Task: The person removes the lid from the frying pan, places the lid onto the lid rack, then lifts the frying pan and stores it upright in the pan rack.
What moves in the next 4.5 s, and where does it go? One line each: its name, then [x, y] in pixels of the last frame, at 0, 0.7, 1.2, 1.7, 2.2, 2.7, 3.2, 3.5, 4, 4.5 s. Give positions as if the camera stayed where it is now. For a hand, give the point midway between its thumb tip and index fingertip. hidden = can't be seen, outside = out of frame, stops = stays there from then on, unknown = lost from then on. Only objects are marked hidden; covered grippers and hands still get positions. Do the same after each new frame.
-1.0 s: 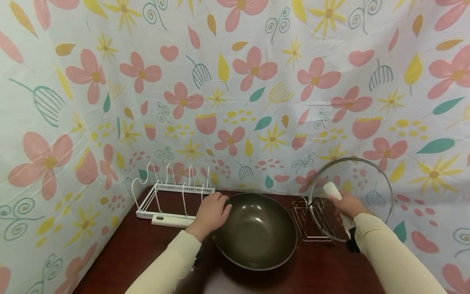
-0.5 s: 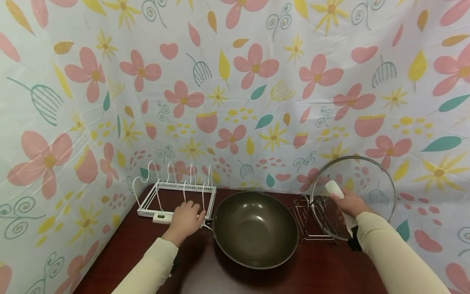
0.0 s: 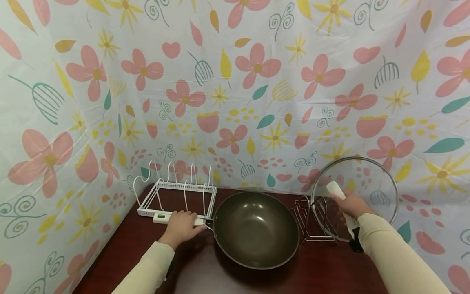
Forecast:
white frying pan with dark interior: [256, 229] [256, 230] [256, 230] [256, 230] [256, 230] [256, 230] [256, 230] [256, 229] [254, 223] [254, 218]
left hand: [208, 224] [208, 225] [208, 225] [207, 225] [201, 222] [192, 223] [187, 223] stops
right hand: [343, 196] [342, 195] [341, 196] [350, 189] [319, 207] [306, 232] [306, 232] [305, 230] [303, 223] [301, 221]

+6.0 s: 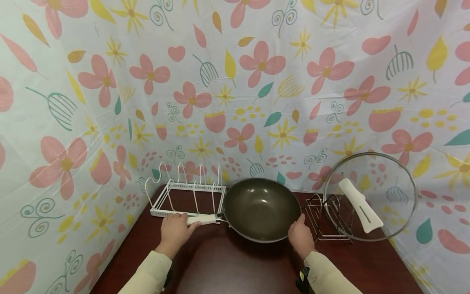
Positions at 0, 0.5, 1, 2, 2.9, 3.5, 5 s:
white frying pan with dark interior: [262, 210] [261, 208] [261, 207] [260, 206] [259, 205] [257, 205] [253, 205]
left hand: [200, 222] [201, 222] [198, 221] [192, 224] [198, 236] [199, 240] [226, 225]
right hand: [309, 218] [308, 214] [307, 213] [289, 231] [230, 227] [223, 226] [246, 245]

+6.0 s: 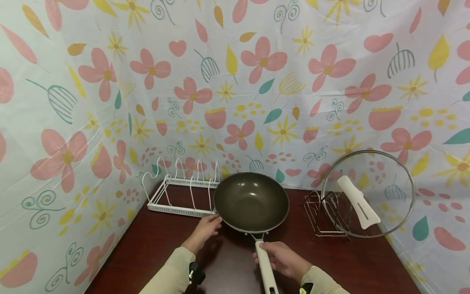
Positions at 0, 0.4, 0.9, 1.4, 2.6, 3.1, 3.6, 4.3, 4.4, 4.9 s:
white frying pan with dark interior: [251, 203] [251, 203] [252, 202] [253, 202] [252, 202] [252, 201] [253, 199] [256, 190] [256, 187] [249, 175]
left hand: [228, 217] [229, 217] [230, 218] [233, 221] [273, 239] [268, 236] [270, 230] [271, 226] [271, 224] [267, 218]
right hand: [264, 246] [264, 246] [262, 246] [259, 244] [264, 261] [266, 273] [266, 263] stops

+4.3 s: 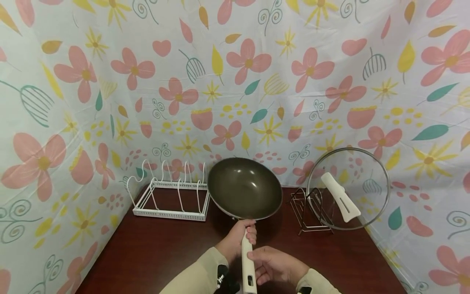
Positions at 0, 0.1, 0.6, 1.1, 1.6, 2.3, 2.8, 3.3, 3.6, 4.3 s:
white frying pan with dark interior: [245, 189] [245, 187] [238, 175] [230, 159] [225, 151] [223, 150] [218, 145] [214, 141] [212, 134] [193, 124]
left hand: [260, 224] [260, 222] [256, 216] [249, 208] [245, 206] [241, 206] [238, 202] [235, 196] [233, 188] [211, 182]
right hand: [256, 260] [256, 259] [254, 259] [244, 263] [237, 260] [226, 256] [224, 254] [223, 249] [220, 242] [199, 234]

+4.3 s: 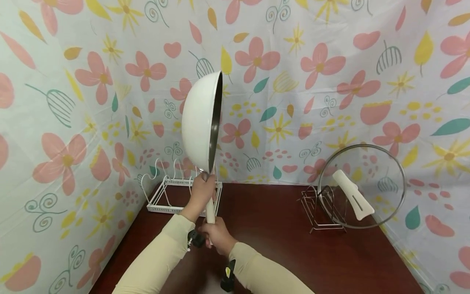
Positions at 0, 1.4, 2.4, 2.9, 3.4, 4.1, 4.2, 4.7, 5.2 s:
white frying pan with dark interior: [203, 123] [186, 143] [182, 155] [182, 161] [184, 166] [185, 171] stops
left hand: [221, 179] [199, 189] [196, 200] [197, 206] [197, 210] [198, 214] stops
right hand: [209, 230] [185, 244] [183, 253] [183, 256] [184, 260] [185, 265] stops

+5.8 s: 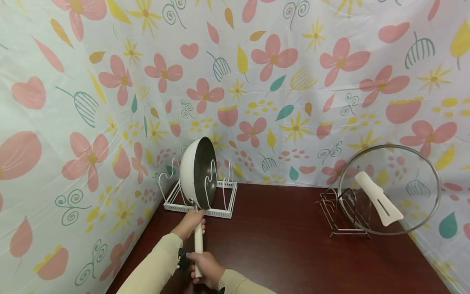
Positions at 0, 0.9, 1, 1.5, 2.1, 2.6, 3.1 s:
right hand: [196, 259] [199, 256] [201, 256] [202, 258] [209, 257] [214, 255] [219, 253]

